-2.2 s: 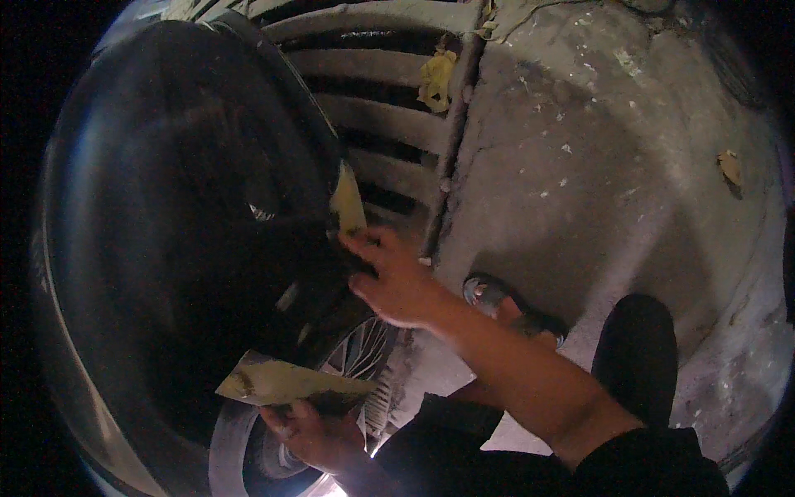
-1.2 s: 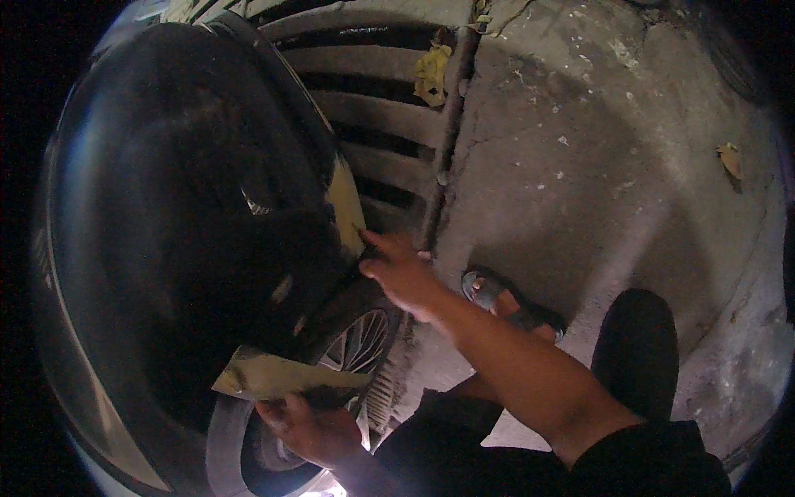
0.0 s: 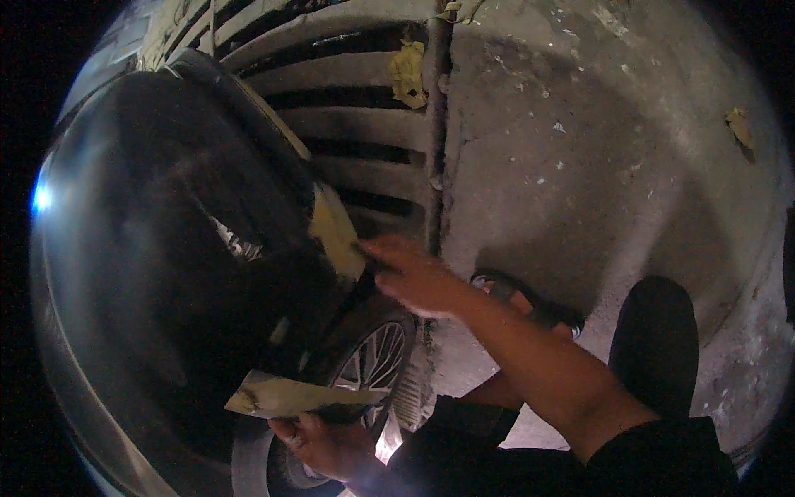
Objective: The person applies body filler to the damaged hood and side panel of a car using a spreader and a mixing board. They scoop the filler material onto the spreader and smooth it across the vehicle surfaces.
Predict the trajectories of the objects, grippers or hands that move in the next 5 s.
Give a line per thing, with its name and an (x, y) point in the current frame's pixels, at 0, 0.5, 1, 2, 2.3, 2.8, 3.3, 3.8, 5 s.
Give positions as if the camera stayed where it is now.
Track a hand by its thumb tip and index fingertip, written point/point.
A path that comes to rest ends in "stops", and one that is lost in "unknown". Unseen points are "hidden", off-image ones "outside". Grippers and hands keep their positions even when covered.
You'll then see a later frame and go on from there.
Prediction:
filler-covered mixing board: (299, 398) (294, 398) (297, 400) (300, 399) (297, 399) (299, 404) (300, 403) (307, 378) (298, 381)
dark metal spreader: (368, 263) (351, 233) (334, 175) (347, 182) (368, 249) (368, 264) (360, 257) (399, 324) (409, 296)
left hand: (311, 413)/(271, 400) (299, 412)/(259, 407) (306, 416)/(278, 400) (299, 420)/(275, 403) (322, 416)/(271, 407) (303, 414)/(267, 411) (311, 420)/(278, 409) (317, 406)/(294, 391) (314, 408)/(276, 403)
right hand: (377, 278)/(360, 240) (368, 250)/(338, 216) (374, 192)/(325, 191) (371, 207)/(335, 177) (377, 262)/(347, 231) (370, 280)/(348, 244) (358, 284)/(351, 246) (407, 363)/(386, 317) (390, 291)/(382, 277)

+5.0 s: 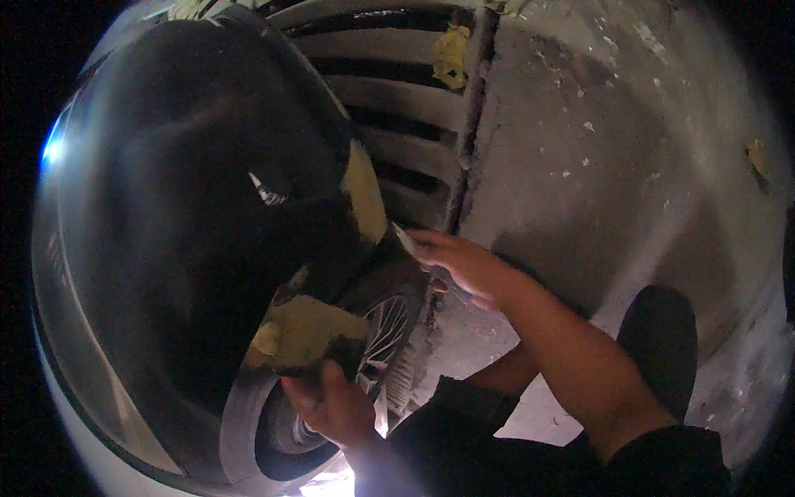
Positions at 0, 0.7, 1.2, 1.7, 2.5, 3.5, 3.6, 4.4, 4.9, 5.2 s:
filler-covered mixing board: (307, 338) (286, 345) (285, 345) (286, 342) (289, 337) (301, 329) (295, 323) (300, 323) (302, 330) (305, 331)
dark metal spreader: (429, 263) (409, 275) (416, 269) (403, 270) (420, 227) (398, 225) (414, 213) (407, 166) (410, 174) (415, 196)
left hand: (321, 366)/(281, 359) (308, 368)/(260, 367) (302, 367)/(258, 361) unknown
right hand: (412, 255)/(403, 242) (394, 260)/(388, 249) (398, 253)/(392, 243) (386, 252)/(378, 239) (400, 202)/(392, 198) (379, 203)/(370, 193) (385, 189)/(375, 185) (376, 145)/(367, 148) (387, 157)/(374, 155) (393, 176)/(379, 171)

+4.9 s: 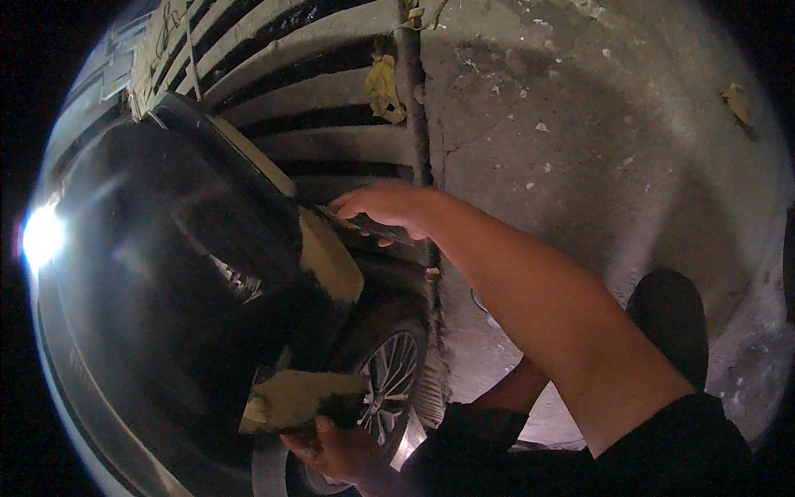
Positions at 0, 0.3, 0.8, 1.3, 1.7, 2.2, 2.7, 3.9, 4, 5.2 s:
filler-covered mixing board: (302, 400) (305, 400) (304, 397) (305, 404) (302, 408) (301, 417) (306, 410) (304, 404) (301, 404) (305, 411)
dark metal spreader: (369, 226) (379, 247) (359, 255) (359, 258) (368, 302) (383, 303) (369, 323) (363, 258) (361, 255) (331, 239)
left hand: (313, 415)/(276, 416) (320, 417)/(279, 412) (318, 416)/(278, 412) (320, 420)/(281, 418) (316, 424)/(278, 424) (318, 432)/(278, 429) (322, 431)/(287, 424) (330, 412)/(276, 416) (328, 411)/(276, 415) (332, 422)/(286, 421)
right hand: (339, 218)/(330, 215) (350, 235)/(340, 229) (360, 260)/(342, 249) (362, 270)/(346, 251) (368, 317)/(356, 289) (383, 313)/(376, 300) (373, 333)/(362, 323) (312, 246)/(319, 250) (317, 238)/(324, 242) (333, 254)/(327, 235)

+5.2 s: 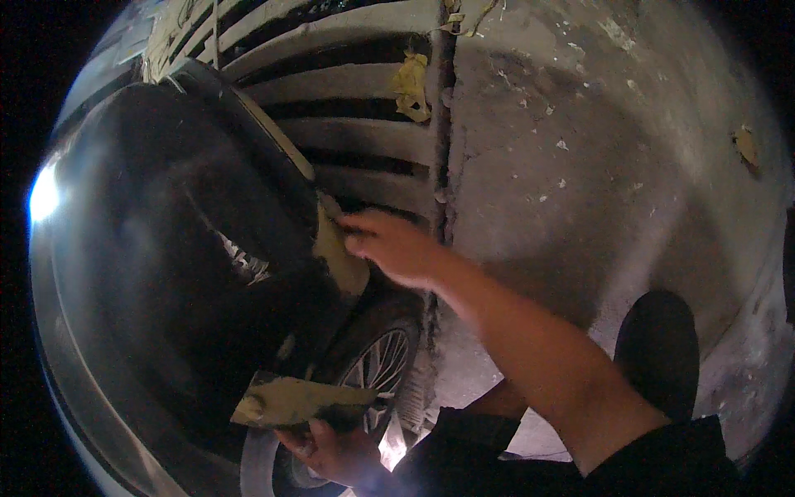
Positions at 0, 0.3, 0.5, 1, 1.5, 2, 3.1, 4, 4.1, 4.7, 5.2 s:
filler-covered mixing board: (301, 403) (301, 397) (305, 402) (300, 409) (317, 401) (297, 431) outside (46, 242) (59, 179) (127, 324) (167, 335)
dark metal spreader: (344, 229) (369, 313) (351, 211) (360, 277) (387, 362) (427, 384) outside hidden hidden (359, 59) (283, 85)
left hand: (327, 416)/(279, 412) (320, 416)/(268, 409) (329, 413)/(275, 414) (311, 427)/(272, 425) (323, 432)/(293, 410) (321, 467)/(274, 434) outside (50, 301)/(54, 269) (53, 238)/(64, 217) (133, 339)/(116, 350) (176, 332)/(135, 340)
right hand: (346, 245)/(339, 224) (367, 316)/(362, 287) (349, 232)/(351, 209) (355, 286)/(355, 266) (390, 402)/(363, 366) (460, 433)/(429, 396) outside unknown

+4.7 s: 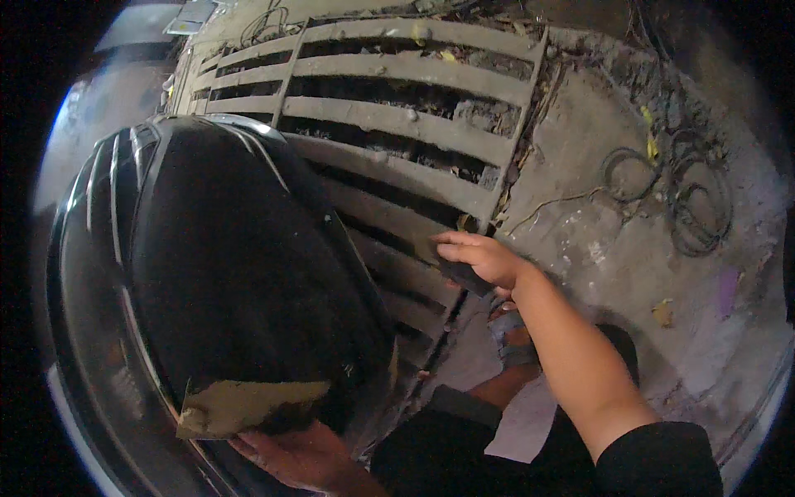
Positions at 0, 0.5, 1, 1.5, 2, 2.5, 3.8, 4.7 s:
filler-covered mixing board: (251, 409) (263, 411) (266, 406) (265, 399) (275, 404) (293, 333) (275, 382) (278, 381)
dark metal spreader: (456, 267) (378, 235) (341, 220) (341, 216) (346, 223) (376, 294) (365, 220) (362, 235)
left hand: (268, 424)/(225, 425) (270, 409)/(231, 412) (272, 391)/(228, 395) (267, 384)/(223, 387) (265, 381)/(221, 384) (305, 340)/(276, 339) (296, 379)/(265, 379) (291, 373)/(247, 389)
right hand: (439, 250)/(427, 243) (378, 231)/(367, 230) (345, 222)/(333, 221) (344, 219)/(331, 216) (350, 224)/(334, 220) (405, 319)/(377, 295) (343, 203)/(343, 218) (351, 226)/(339, 226)

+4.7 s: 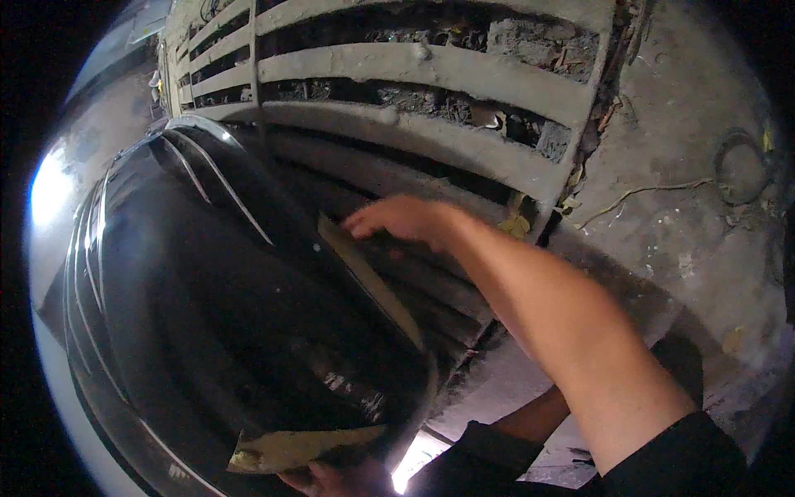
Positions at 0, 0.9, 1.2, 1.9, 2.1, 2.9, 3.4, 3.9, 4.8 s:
filler-covered mixing board: (298, 449) (299, 456) (304, 441) (327, 443) (333, 449) (338, 420) (310, 453) (299, 450) (282, 448)
dark metal spreader: (375, 241) (355, 229) (392, 287) (372, 219) (355, 225) (442, 350) (446, 380) (462, 348) (468, 350)
left hand: (307, 451)/(272, 453) (300, 466)/(269, 457) (307, 458)/(273, 446) (326, 457)/(300, 444) (330, 461)/(305, 451) (354, 448)/(319, 434) (339, 470)/(297, 466) (319, 468)/(276, 462) (312, 458)/(278, 454)
right hand: (356, 236)/(344, 230) (330, 231)/(324, 220) (398, 305)/(379, 284) (370, 220)/(363, 211) (334, 212)/(328, 203) (455, 387)/(438, 354) (468, 390)/(447, 368) (438, 341)/(428, 330) (441, 346)/(428, 337)

